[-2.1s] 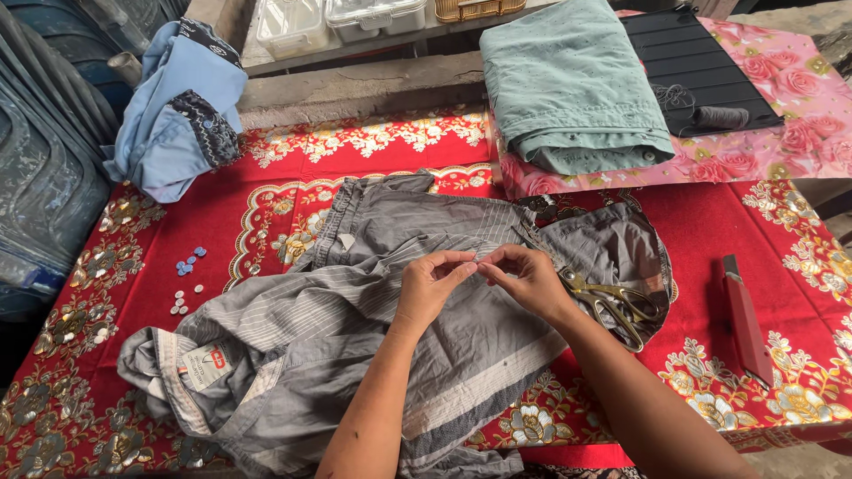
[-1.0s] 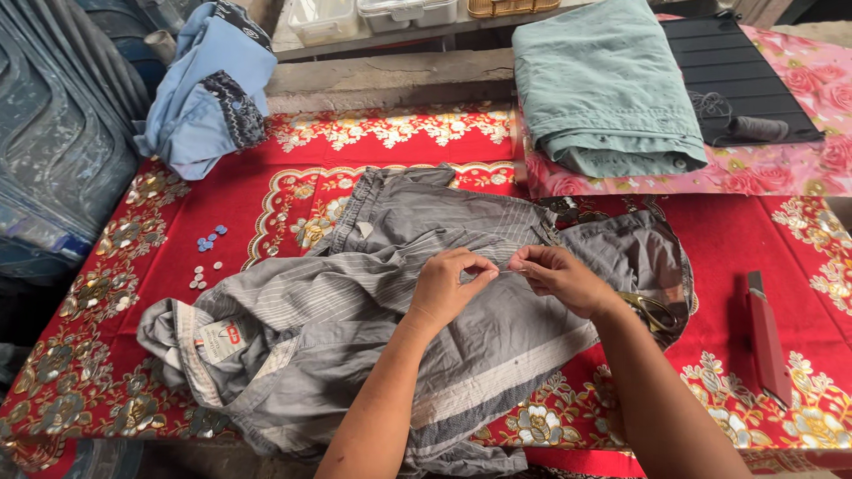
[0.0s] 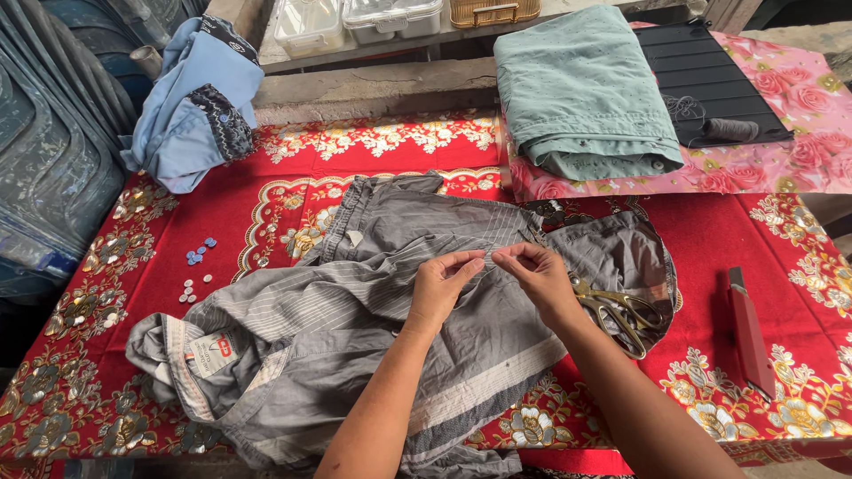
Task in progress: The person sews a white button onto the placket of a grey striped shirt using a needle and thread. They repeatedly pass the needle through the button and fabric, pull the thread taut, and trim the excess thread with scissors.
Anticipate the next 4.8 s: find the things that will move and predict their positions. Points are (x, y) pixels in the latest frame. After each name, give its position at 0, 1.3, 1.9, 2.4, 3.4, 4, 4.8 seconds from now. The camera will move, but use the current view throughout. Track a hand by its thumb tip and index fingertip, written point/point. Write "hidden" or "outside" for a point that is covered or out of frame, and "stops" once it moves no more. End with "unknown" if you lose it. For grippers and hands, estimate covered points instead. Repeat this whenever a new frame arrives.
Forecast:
sewing needle with thread: (489, 257) (500, 258) (491, 261) (477, 274) (499, 265) (484, 271) (494, 262)
left hand: (480, 263)/(483, 253) (481, 278)/(477, 276) (478, 267)/(479, 265) (472, 263)/(469, 259) (491, 274)/(489, 270) (477, 264)/(483, 258) (488, 271)/(491, 268)
right hand: (499, 258)/(497, 258) (512, 257)/(514, 259) (503, 261)/(505, 264) (488, 285)/(490, 285) (511, 264)/(508, 265) (489, 281)/(487, 283) (501, 266)/(502, 259)

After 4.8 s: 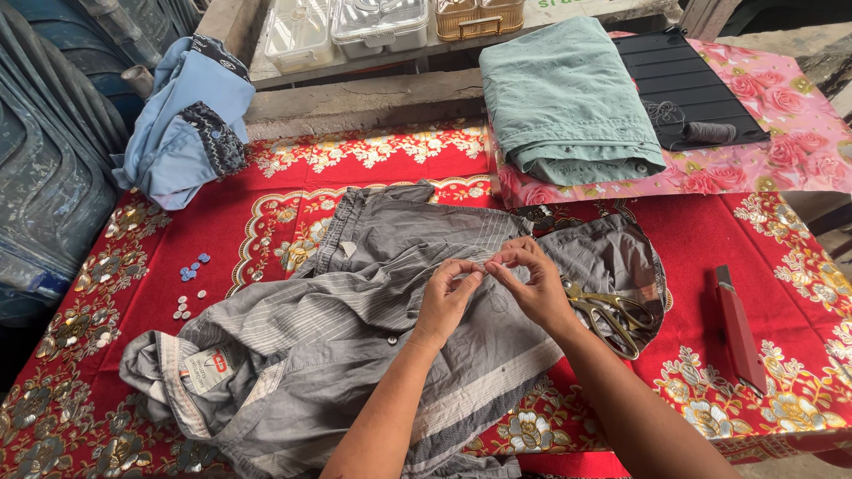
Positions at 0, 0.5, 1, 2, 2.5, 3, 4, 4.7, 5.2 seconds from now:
sewing needle with thread: (483, 266) (486, 262) (493, 255) (539, 232) (543, 237) (644, 198) (502, 257) (473, 270) (473, 270)
left hand: (477, 275)/(480, 272) (474, 270)/(483, 270) (487, 283)/(473, 251) (445, 262)/(447, 250) (472, 270)/(466, 266) (441, 255)/(436, 252) (452, 289)/(446, 278) (432, 296)/(422, 293) (256, 247)/(249, 242)
right hand: (490, 270)/(491, 263) (495, 266)/(495, 265) (500, 261)/(504, 259) (560, 226)/(560, 224) (562, 233)/(562, 229) (661, 196)/(660, 199) (507, 261)/(504, 256) (482, 277)/(479, 267) (482, 277)/(481, 269)

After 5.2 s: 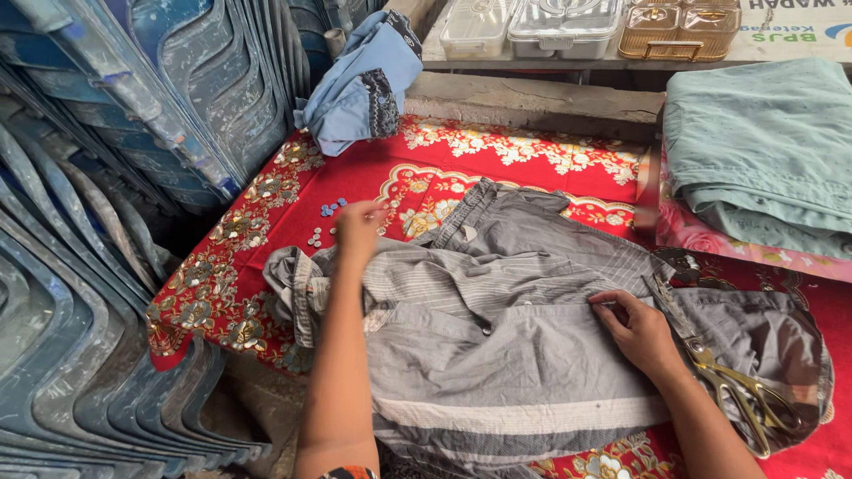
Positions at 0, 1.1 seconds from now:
sewing needle with thread: (588, 299) (619, 290)
left hand: (385, 212)/(381, 206) (532, 272)/(536, 268)
right hand: (597, 310)/(597, 301) (624, 292)/(619, 295)

